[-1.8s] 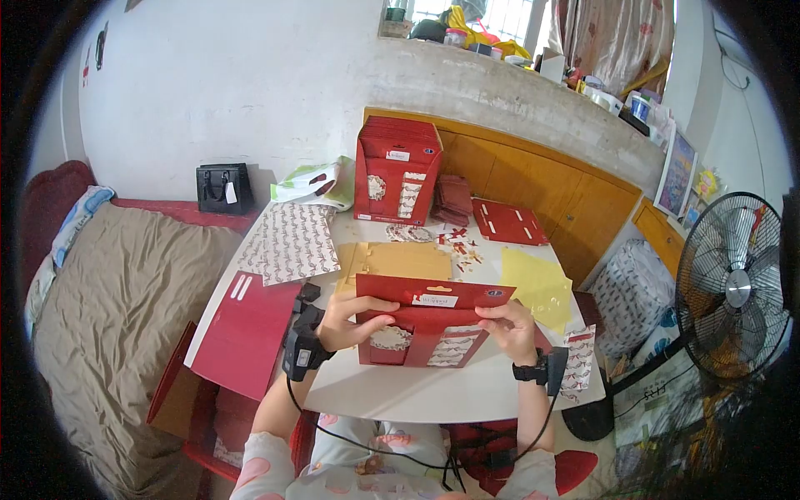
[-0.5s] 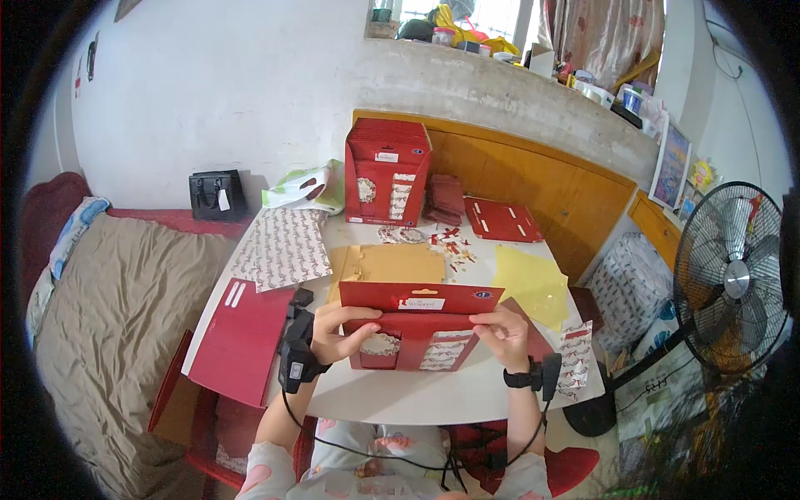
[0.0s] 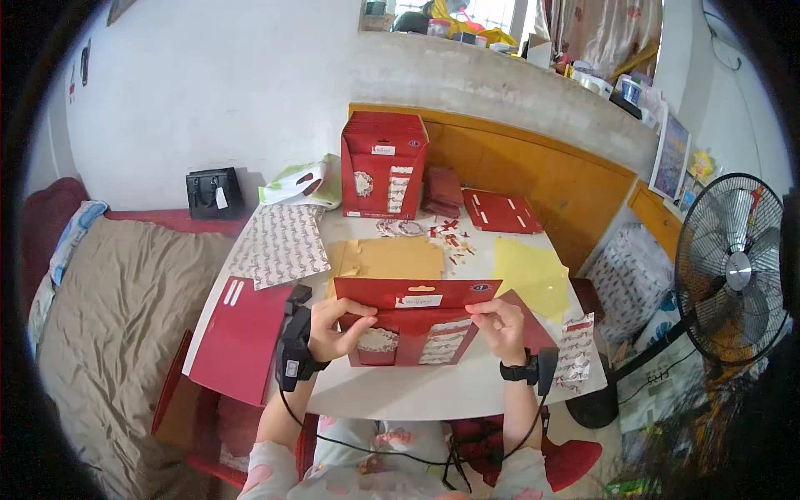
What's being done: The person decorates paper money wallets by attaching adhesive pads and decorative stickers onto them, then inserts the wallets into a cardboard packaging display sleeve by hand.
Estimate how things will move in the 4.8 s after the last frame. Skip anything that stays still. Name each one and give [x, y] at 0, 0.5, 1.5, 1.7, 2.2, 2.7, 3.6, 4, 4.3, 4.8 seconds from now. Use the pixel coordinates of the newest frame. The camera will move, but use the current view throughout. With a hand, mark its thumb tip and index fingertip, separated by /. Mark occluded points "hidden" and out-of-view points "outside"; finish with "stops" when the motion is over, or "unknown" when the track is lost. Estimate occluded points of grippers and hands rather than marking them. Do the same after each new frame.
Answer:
red cardboard packaging sleeve: [412, 322] [413, 323] [416, 322] [417, 321] [418, 322] [422, 321] [435, 319] stops
left hand: [372, 318]/[368, 313] [385, 319]/[385, 308] [396, 312]/[396, 303] [397, 312]/[396, 304] [401, 317]/[400, 308] [400, 320]/[399, 312] [392, 325]/[392, 320] [386, 323]/[386, 316] [377, 322]/[377, 318] [394, 324]/[396, 316]
right hand: [472, 318]/[469, 308] [456, 316]/[454, 310] [440, 308]/[441, 303] [441, 308]/[442, 305] [428, 312]/[429, 307] [458, 311]/[458, 304] [500, 306]/[502, 300] [509, 307]/[510, 303] [513, 308]/[515, 305] [498, 312]/[497, 304]

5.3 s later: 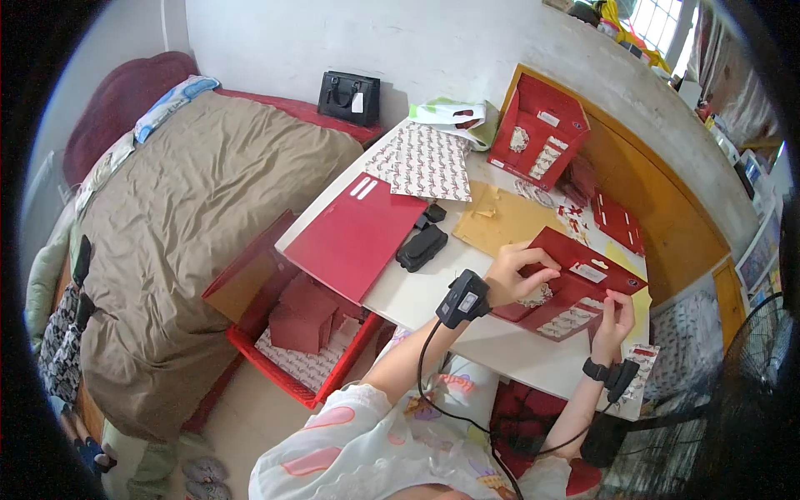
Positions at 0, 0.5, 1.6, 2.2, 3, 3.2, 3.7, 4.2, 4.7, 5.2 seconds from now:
left hand: [553, 274]/[553, 269] [553, 270]/[553, 266] [551, 270]/[541, 247] [532, 279]/[534, 267] [532, 283]/[535, 263] [530, 284]/[533, 262] [528, 286]/[532, 261] [526, 289]/[530, 271] [524, 292]/[530, 272] [528, 297]/[534, 274]
right hand: [608, 297]/[608, 295] [608, 294]/[607, 292] [607, 296]/[631, 288] [591, 306]/[596, 293] [582, 302]/[591, 288] [580, 303]/[590, 289] [579, 303]/[591, 289] [581, 307]/[592, 291] [586, 306]/[599, 288] [627, 272]/[649, 247]

